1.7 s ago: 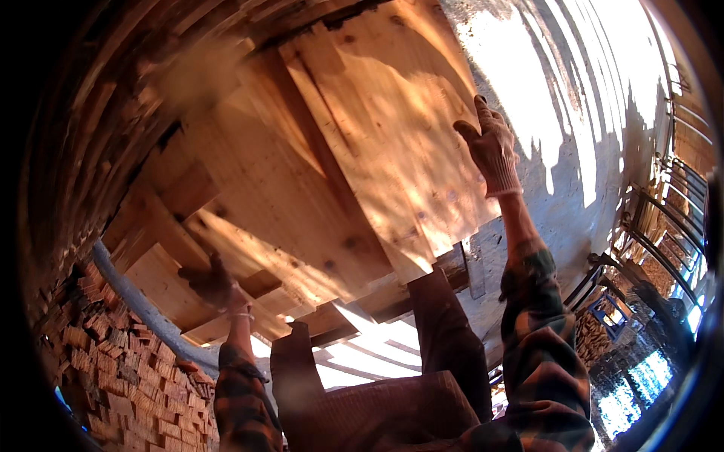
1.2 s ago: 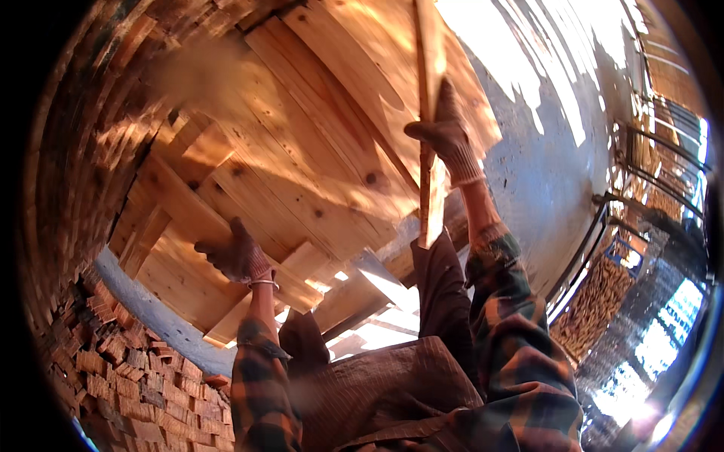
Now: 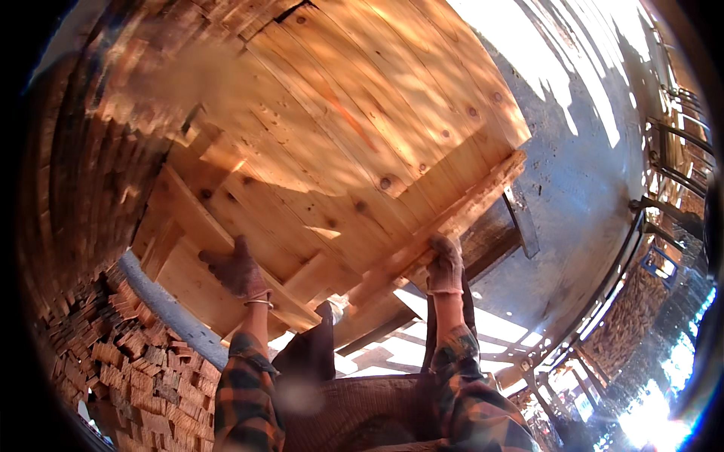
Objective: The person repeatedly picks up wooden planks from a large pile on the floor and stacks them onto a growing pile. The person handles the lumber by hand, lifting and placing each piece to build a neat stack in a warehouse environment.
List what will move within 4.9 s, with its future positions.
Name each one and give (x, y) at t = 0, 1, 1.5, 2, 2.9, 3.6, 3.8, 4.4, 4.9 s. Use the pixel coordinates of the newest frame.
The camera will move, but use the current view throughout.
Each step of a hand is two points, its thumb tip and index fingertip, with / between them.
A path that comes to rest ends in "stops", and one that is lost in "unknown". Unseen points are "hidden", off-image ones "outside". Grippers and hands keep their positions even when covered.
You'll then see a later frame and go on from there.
long pine plank: (223, 251) (229, 241) (228, 245) (224, 236) (186, 271) (197, 328) stops
pine plank with cracked end: (443, 226) (308, 63) (304, 70) stops
flat pine plank: (447, 235) (325, 75) (415, 186) (404, 191) stops
left hand: (242, 233)/(209, 253) (252, 241)/(208, 257) (250, 234)/(207, 254) (251, 238)/(214, 256) (201, 286)/(173, 290) outside outside outside outside
right hand: (435, 246)/(434, 240) (348, 44)/(314, 35) (430, 174)/(403, 175) (416, 176)/(391, 165) (295, 279)/(274, 278) (274, 351)/(228, 303) (216, 370)/(183, 323) outside/(117, 449) outside/(118, 446)

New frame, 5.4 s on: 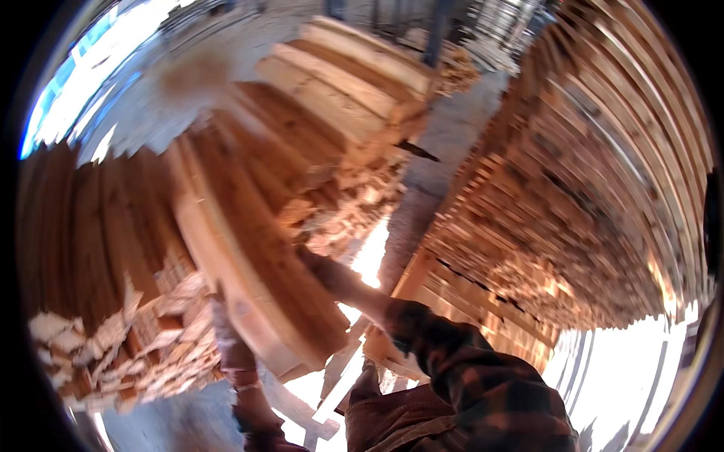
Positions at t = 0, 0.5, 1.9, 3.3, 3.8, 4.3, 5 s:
long pine plank: (407, 288) (407, 288) (407, 288) (396, 295) (399, 297) (398, 293) (416, 313)
bundle of pine planks: (255, 254) (305, 332) (449, 341) (430, 339) (434, 337) (434, 338) (441, 337)
left hand: (246, 318)/(221, 298) (293, 384)/(274, 368) (412, 327)/(401, 309) (389, 306)/(380, 301) (390, 309)/(385, 301) (384, 311)/(381, 302) (448, 350)/(440, 328)
right hand: (310, 247)/(296, 242) (359, 322)/(338, 318) (504, 370)/(503, 365) (454, 358)/(479, 347) (472, 362)/(485, 353) (472, 366)/(484, 357) (490, 373)/(512, 361)

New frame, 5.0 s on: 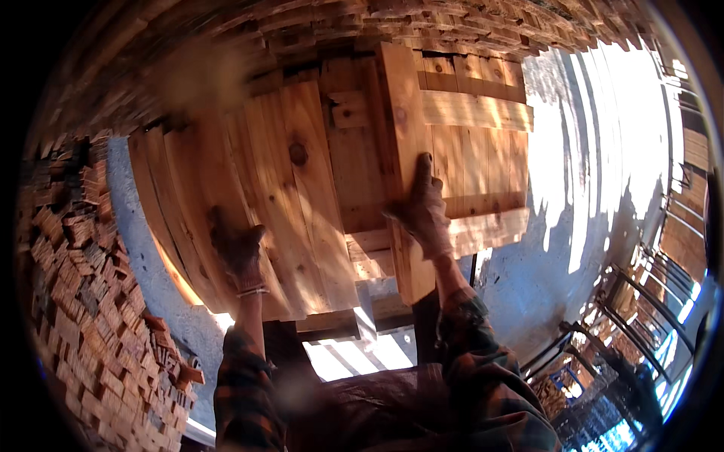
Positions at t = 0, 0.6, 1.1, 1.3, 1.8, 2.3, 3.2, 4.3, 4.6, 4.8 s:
bundle of pine planks: (266, 198) (313, 193) (299, 200) (299, 200) (299, 200) (297, 188) stops
smooth pine plank: hidden (464, 175) (453, 179) (311, 283) (298, 307) (304, 314) (318, 309) (209, 130) (209, 130) (216, 123)
left hand: (271, 223)/(225, 206) (381, 220)/(363, 192) (360, 233)/(324, 207) (331, 305)/(307, 277) (262, 300)/(269, 285) (262, 310)/(273, 300) (281, 302)/(289, 289) (197, 281)/(176, 284) (203, 253)/(177, 249) (174, 295)/(155, 295)
right hand: (400, 208)/(442, 159) (438, 200)/(479, 163) (432, 214)/(458, 171) (359, 317)/(345, 279) (435, 191)/(459, 157) (441, 174)/(460, 144) (446, 148)/(453, 127) (262, 136)/(232, 119) (271, 133)/(233, 113) (268, 204)/(247, 153)

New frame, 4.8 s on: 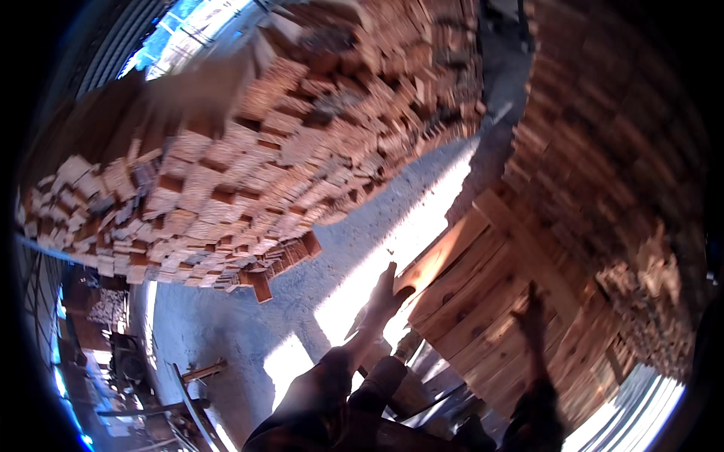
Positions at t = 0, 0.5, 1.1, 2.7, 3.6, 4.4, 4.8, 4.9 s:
bundle of pine planks: hidden (223, 80) (221, 70) (313, 238) (591, 413) (590, 406) (588, 386) (586, 386)
left hand: (409, 292)/(383, 266) (295, 265)/(255, 232) (269, 142)/(250, 111) (318, 292)/(319, 278) (560, 396)/(560, 392) (567, 370)/(573, 341) (555, 374)/(565, 343) (555, 374)/(565, 343)
right hand: (503, 319)/(525, 287) (443, 281)/(463, 241) (306, 77)/(313, 86) (366, 236)/(348, 235) (588, 417)/(588, 411) (589, 419)/(591, 409) (576, 398)/(595, 401) (573, 397)/(594, 400)

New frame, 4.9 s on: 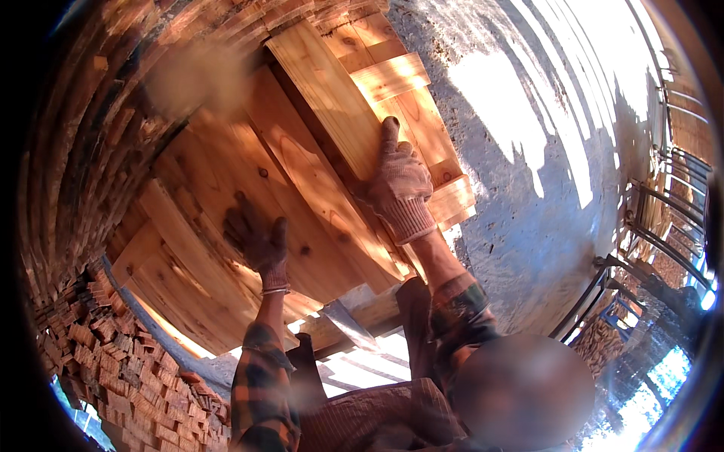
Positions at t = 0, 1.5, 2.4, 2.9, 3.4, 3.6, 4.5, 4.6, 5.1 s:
bundle of pine planks: (334, 158) (341, 163) (336, 175) stops
pale pine plank: hidden hidden (381, 155) (422, 269) (413, 235) (310, 153) (277, 124) stops
pale pine plank: hidden hidden hidden (423, 278) (416, 242) (307, 171) (366, 251) (368, 250) (372, 243)
knotty pine plank: hidden (198, 261) (209, 260) (224, 269) (191, 309) (193, 305) (199, 308) (204, 306) (198, 293)
plain pine plank: hidden hidden hidden (214, 270) (190, 316) (194, 313) (196, 315) (201, 312) (200, 301)
streaked pine plank: hidden hidden hidden hidden hidden (177, 329) (183, 322) stops
left hand: (290, 216)/(240, 196) (332, 192)/(299, 189) (223, 266)/(207, 262) (227, 282)/(208, 261) (194, 316)/(182, 303) (200, 308)/(191, 305) (197, 313)/(190, 304) (201, 314)/(195, 305) (218, 305)/(207, 299)
right hand: (351, 185)/(399, 126) (388, 162)/(415, 117) (359, 184)/(394, 135) (422, 273)/(424, 268) (394, 273)/(414, 231) (354, 169)/(315, 123) (377, 237)/(354, 230) (379, 236)/(355, 226) (253, 320)/(236, 276)

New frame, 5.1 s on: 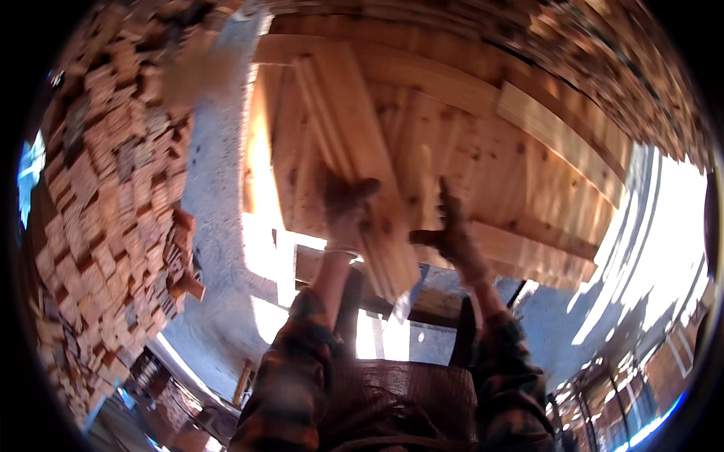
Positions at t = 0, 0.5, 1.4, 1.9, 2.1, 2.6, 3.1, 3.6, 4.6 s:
knotty pine plank: (364, 164) (300, 195) (360, 215) (338, 221) stops
plain pine plank: (348, 172) (272, 242) (277, 214) (345, 146) (371, 148) (289, 121) (303, 121) (292, 112) (292, 112)
streaked pine plank: (337, 175) hidden hidden (309, 141) (293, 141) (265, 122) (277, 115) stops
left hand: (365, 193)/(344, 176) (278, 257)/(279, 239) (270, 232)/(270, 212) (322, 153)/(314, 149) (288, 140)/(285, 134) (248, 125)/(250, 119) (254, 132)/(251, 131) (148, 205)/(143, 189) unknown
right hand: (413, 238)/(439, 188) (361, 242)/(350, 200) (362, 227)/(359, 199) (345, 177)/(370, 141) (366, 178)/(376, 147) (290, 144)/(307, 112) (296, 152)/(317, 121) (355, 212)/(377, 157) unknown

